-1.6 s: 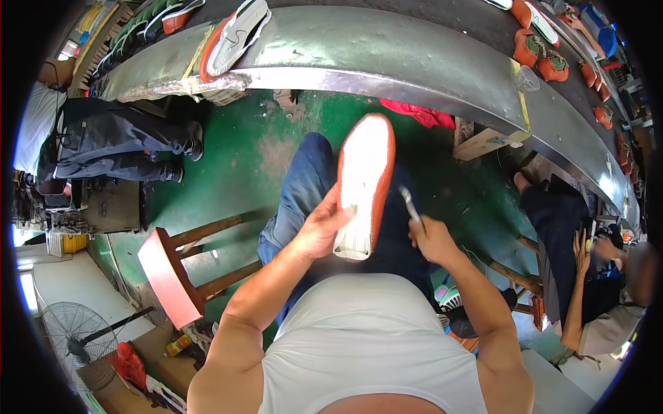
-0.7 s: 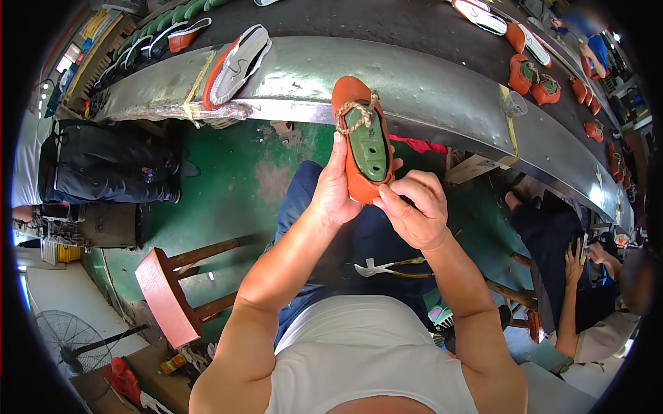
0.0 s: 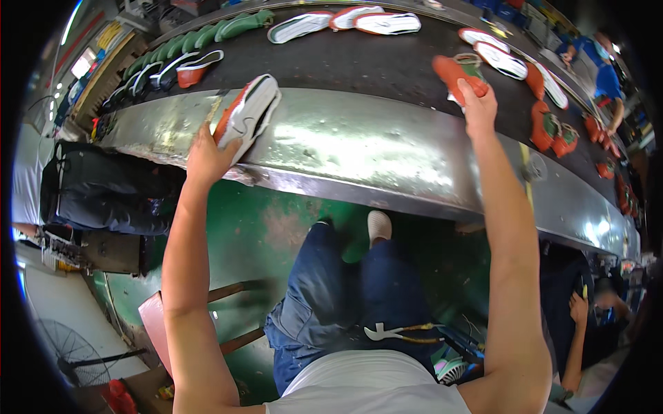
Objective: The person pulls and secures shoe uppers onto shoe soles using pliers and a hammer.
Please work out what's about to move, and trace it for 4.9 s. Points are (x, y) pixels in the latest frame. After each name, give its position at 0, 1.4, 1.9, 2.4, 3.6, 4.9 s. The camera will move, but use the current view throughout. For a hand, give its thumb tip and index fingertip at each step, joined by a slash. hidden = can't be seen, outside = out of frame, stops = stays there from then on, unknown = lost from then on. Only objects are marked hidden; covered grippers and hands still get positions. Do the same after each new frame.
metal lasting pliers: (399, 333) (399, 333) (408, 334) (372, 304) (377, 276) (378, 311)
orange shoe on green last: (461, 78) hidden (491, 145) stops
orange shoe on green last: (247, 116) (357, 319) (355, 303) (341, 312) (344, 300) (371, 289)
left hand: (234, 138)/(212, 124) (391, 297)/(389, 276) (358, 280)/(351, 244) (340, 283)/(341, 257) (336, 279)/(334, 259) (344, 282)/(353, 282)
right hand: (460, 80)/(469, 78) (407, 291)/(405, 283) (423, 349)/(423, 331) (373, 322)/(368, 316) (365, 302)/(377, 293) (393, 328)/(395, 318)

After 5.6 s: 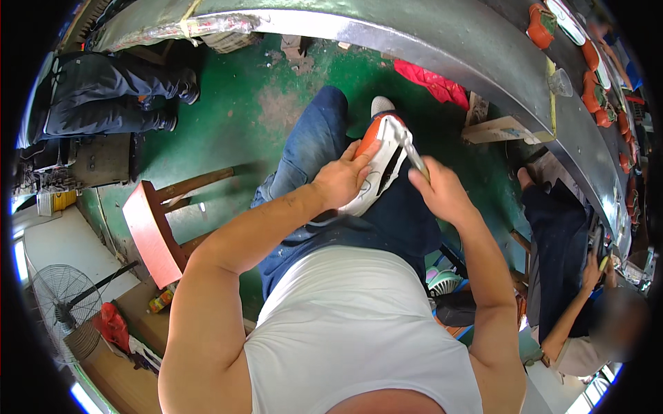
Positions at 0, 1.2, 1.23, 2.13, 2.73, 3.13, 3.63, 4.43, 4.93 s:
metal lasting pliers: (411, 153) (436, 188) (435, 190) (410, 224) (412, 202) (437, 204) (398, 196) (426, 207) (404, 181)
orange shoe on green last: (374, 164) (370, 141) (369, 141) (320, 189) (323, 183) (310, 181) (320, 183) (370, 177) (378, 178)
left hand: (365, 171)/(375, 143) (373, 108)/(366, 80) (366, 92)/(365, 76) (281, 108)/(322, 114) (290, 97)/(331, 108) (272, 98)/(312, 105) (288, 99)/(330, 110) (375, 173)/(369, 145) (376, 164)/(362, 172)
right hand: (410, 177)/(417, 175) (425, 205)/(423, 199) (425, 207)/(423, 202) (426, 240)/(424, 224) (437, 213)/(434, 187) (454, 217)/(451, 199) (429, 198)/(417, 179) (425, 233)/(422, 229) (411, 197)/(406, 204)

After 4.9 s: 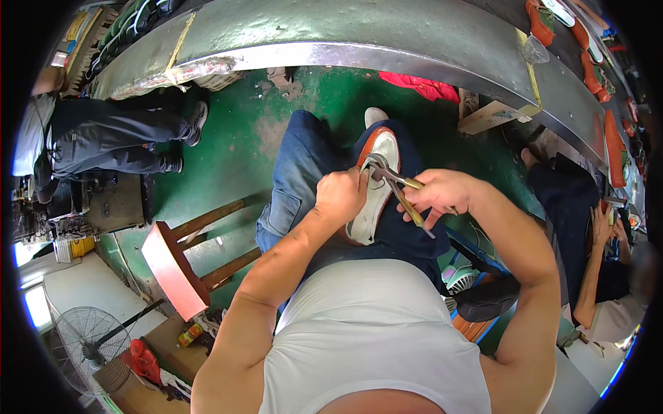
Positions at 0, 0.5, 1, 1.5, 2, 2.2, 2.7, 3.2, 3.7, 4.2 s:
metal lasting pliers: (396, 184) (383, 191) (409, 193) (418, 176) (390, 209) (387, 211) (393, 223) (403, 222) (393, 177) (420, 197)
orange shoe on green last: (372, 186) (361, 178) (370, 183) (367, 189) (368, 188) (367, 188) (375, 189) (377, 189) (374, 188) (350, 143)
left hand: (367, 173)/(356, 183) (359, 162)/(364, 154) (380, 166)/(376, 159) (383, 170)/(373, 162) (381, 169)/(374, 162) (380, 169)/(373, 163) (378, 196)/(367, 163) (370, 213)/(350, 176) (372, 213)/(349, 176) (335, 159)/(356, 136)
right hand: (405, 199)/(403, 206) (386, 204)/(393, 207) (416, 205)/(413, 214) (420, 200)/(429, 204) (404, 223)/(403, 209) (407, 224)/(406, 211) (417, 237)/(416, 227) (418, 241)/(421, 240) (396, 198)/(408, 201) (421, 212)/(421, 222)

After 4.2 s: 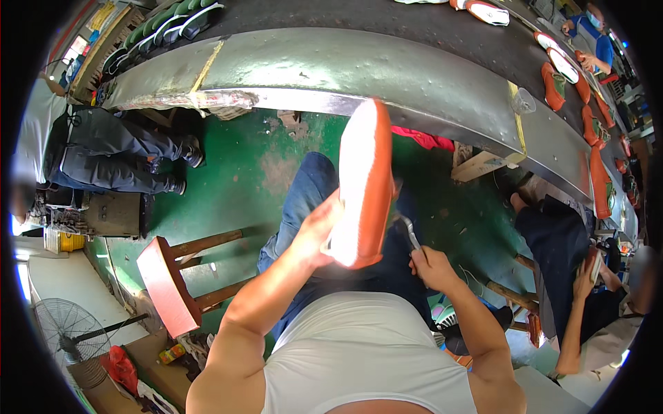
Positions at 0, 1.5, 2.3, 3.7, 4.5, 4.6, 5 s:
metal lasting pliers: (413, 238) (388, 238) (388, 238) (395, 231) (395, 225) (405, 219) (392, 205)
orange shoe on green last: (363, 184) (464, 22) (481, 6) (480, 62) stops
orange shoe on green last: hidden outside outside (346, 222) (353, 223) (356, 222) (361, 219)
orange shoe on green last: hidden outside outside (256, 77) stops
left hand: (344, 198)/(362, 179) (331, 5)/(325, 8) outside (352, 201)/(346, 168) (359, 195)/(357, 174) (364, 196)/(363, 173) (347, 222)/(350, 196)
right hand: (414, 251)/(413, 260) (469, 53)/(489, 43) (464, 53)/(489, 44) (399, 258)/(394, 249) (400, 250)/(403, 245) (399, 245)/(400, 242) (378, 227)/(394, 216)

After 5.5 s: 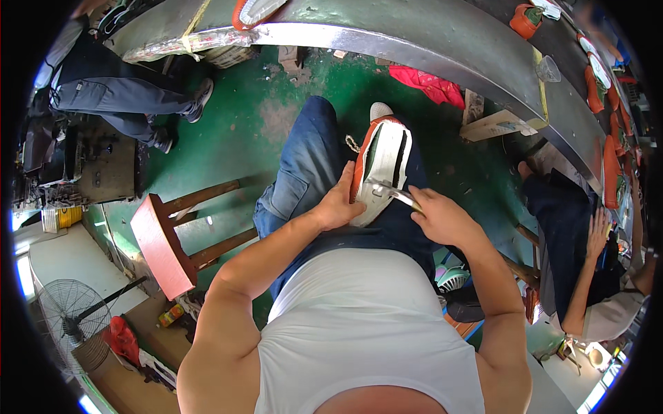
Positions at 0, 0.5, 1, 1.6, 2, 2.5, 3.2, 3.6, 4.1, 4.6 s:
metal lasting pliers: (399, 195) (395, 188) (414, 170) (433, 169) (433, 174) (401, 180) (395, 172) (415, 165) (404, 194) (400, 221)
orange shoe on green last: (379, 171) (377, 162) (375, 161) (370, 159) (374, 167) (381, 173) (373, 170) (371, 171) (367, 172) (376, 177)
left hand: (361, 207)/(350, 163) (353, 160)/(352, 153) (371, 173)/(377, 145) (354, 199)/(345, 149) (396, 124)/(382, 123) (365, 177)/(365, 178) (369, 167)/(364, 135) (369, 168)/(375, 142) (371, 161)/(358, 143) (371, 203)/(354, 167)
right hand: (413, 210)/(412, 191) (407, 200)/(407, 180) (418, 186)/(424, 186) (421, 182)/(419, 177) (431, 194)/(430, 184) (423, 201)/(424, 185) (396, 189)/(398, 186) (416, 166)/(409, 177) (409, 206)/(416, 206) (414, 230)/(423, 240)

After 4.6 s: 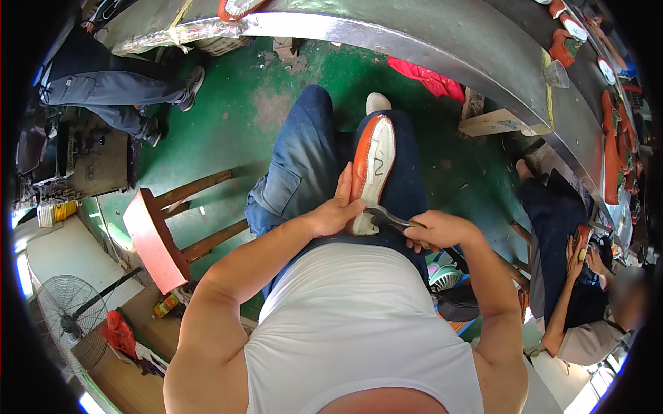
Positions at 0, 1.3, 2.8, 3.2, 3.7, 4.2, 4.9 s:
metal lasting pliers: (394, 219) (417, 174) outside (418, 84) (367, 98) (387, 172) (386, 138)
orange shoe on green last: (370, 174) outside stops
orange shoe on green last: (241, 6) (241, 6) (336, 128) (339, 140) (351, 183) (351, 180) (351, 175)
left hand: (364, 201)/(348, 163) outside (335, 108)/(337, 96) (338, 117)/(341, 97) (359, 144)/(358, 113) (353, 137)/(355, 114) (350, 135)/(348, 114)
right hand: (407, 232)/(416, 241) (420, 175)/(404, 186) outside (399, 114)/(412, 98) (371, 131)/(378, 116) (382, 192)/(379, 192) (379, 173)/(389, 175)

